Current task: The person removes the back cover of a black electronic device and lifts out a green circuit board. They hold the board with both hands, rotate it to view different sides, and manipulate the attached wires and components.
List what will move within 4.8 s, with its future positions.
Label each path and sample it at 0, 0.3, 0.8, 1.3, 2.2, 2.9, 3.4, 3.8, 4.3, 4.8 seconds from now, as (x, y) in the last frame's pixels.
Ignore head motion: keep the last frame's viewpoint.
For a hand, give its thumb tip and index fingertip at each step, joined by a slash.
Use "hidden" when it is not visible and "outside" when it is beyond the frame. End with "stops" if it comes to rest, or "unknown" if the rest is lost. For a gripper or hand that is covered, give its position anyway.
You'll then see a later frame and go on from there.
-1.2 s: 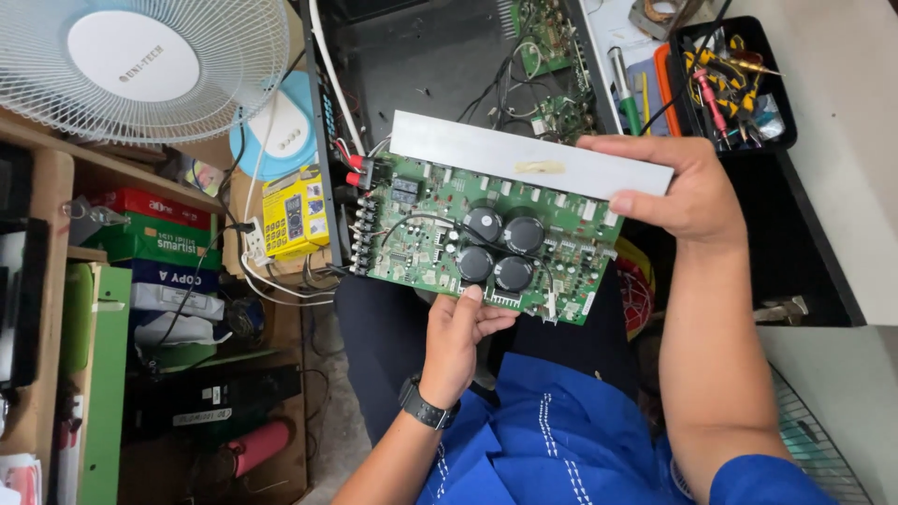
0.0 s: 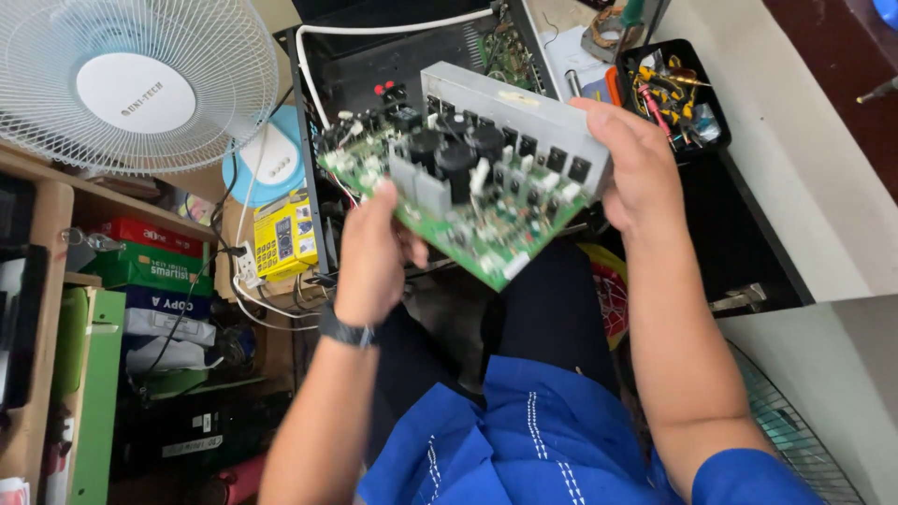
green circuit board with silver heatsink: (470, 171) (486, 106) (486, 63) (512, 32) (495, 31) (462, 57) (499, 87) (501, 87) (499, 86) (495, 69)
left hand: (387, 189)/(409, 208) (382, 102)/(387, 123) (419, 43)/(437, 63) (509, 149)/(511, 93) (501, 74)/(480, 91) (447, 114)/(427, 111) (468, 142)/(414, 119) (471, 149)/(417, 115) (470, 148)/(415, 118) (484, 119)/(438, 112)
right hand: (590, 115)/(578, 105) (559, 67)/(569, 56) (589, 57)/(588, 73) (602, 50)/(586, 65) (569, 95)/(554, 102) (527, 133)/(523, 122) (560, 141)/(570, 118) (565, 161)/(571, 141) (559, 157)/(567, 132) (569, 71)/(574, 42)

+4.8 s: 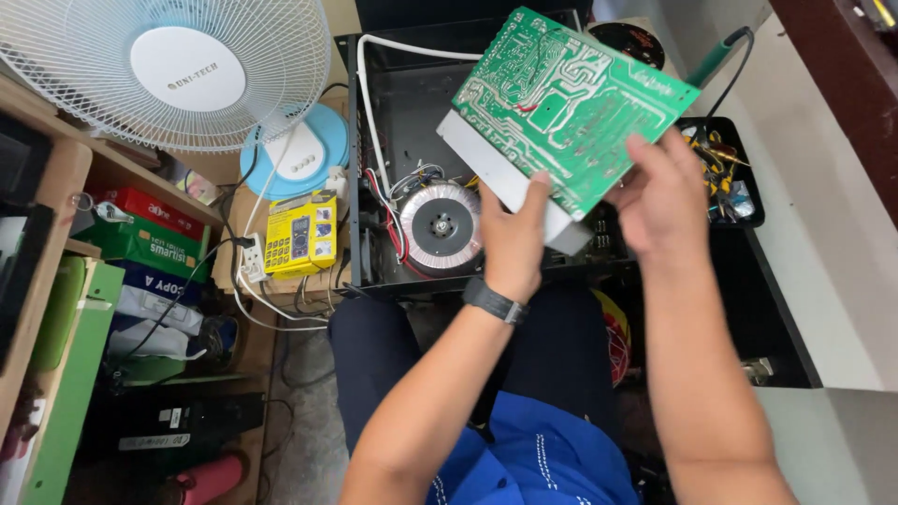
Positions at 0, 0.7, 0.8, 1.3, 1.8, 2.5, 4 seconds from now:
green circuit board with silver heatsink: (564, 123) (586, 131) (587, 133) (587, 140) (587, 142) (590, 139) (575, 147)
left hand: (552, 170)/(498, 153) (626, 245)/(570, 192) (629, 253)/(551, 220) (612, 271)/(548, 226) (470, 148)/(442, 135) (475, 121)/(460, 161) (493, 151)/(469, 139)
right hand: (632, 138)/(641, 112) (700, 108)/(680, 76) (704, 109)/(685, 78) (703, 122)/(682, 93) (705, 126)/(685, 96) (689, 111)/(679, 105) (687, 133)/(720, 84)

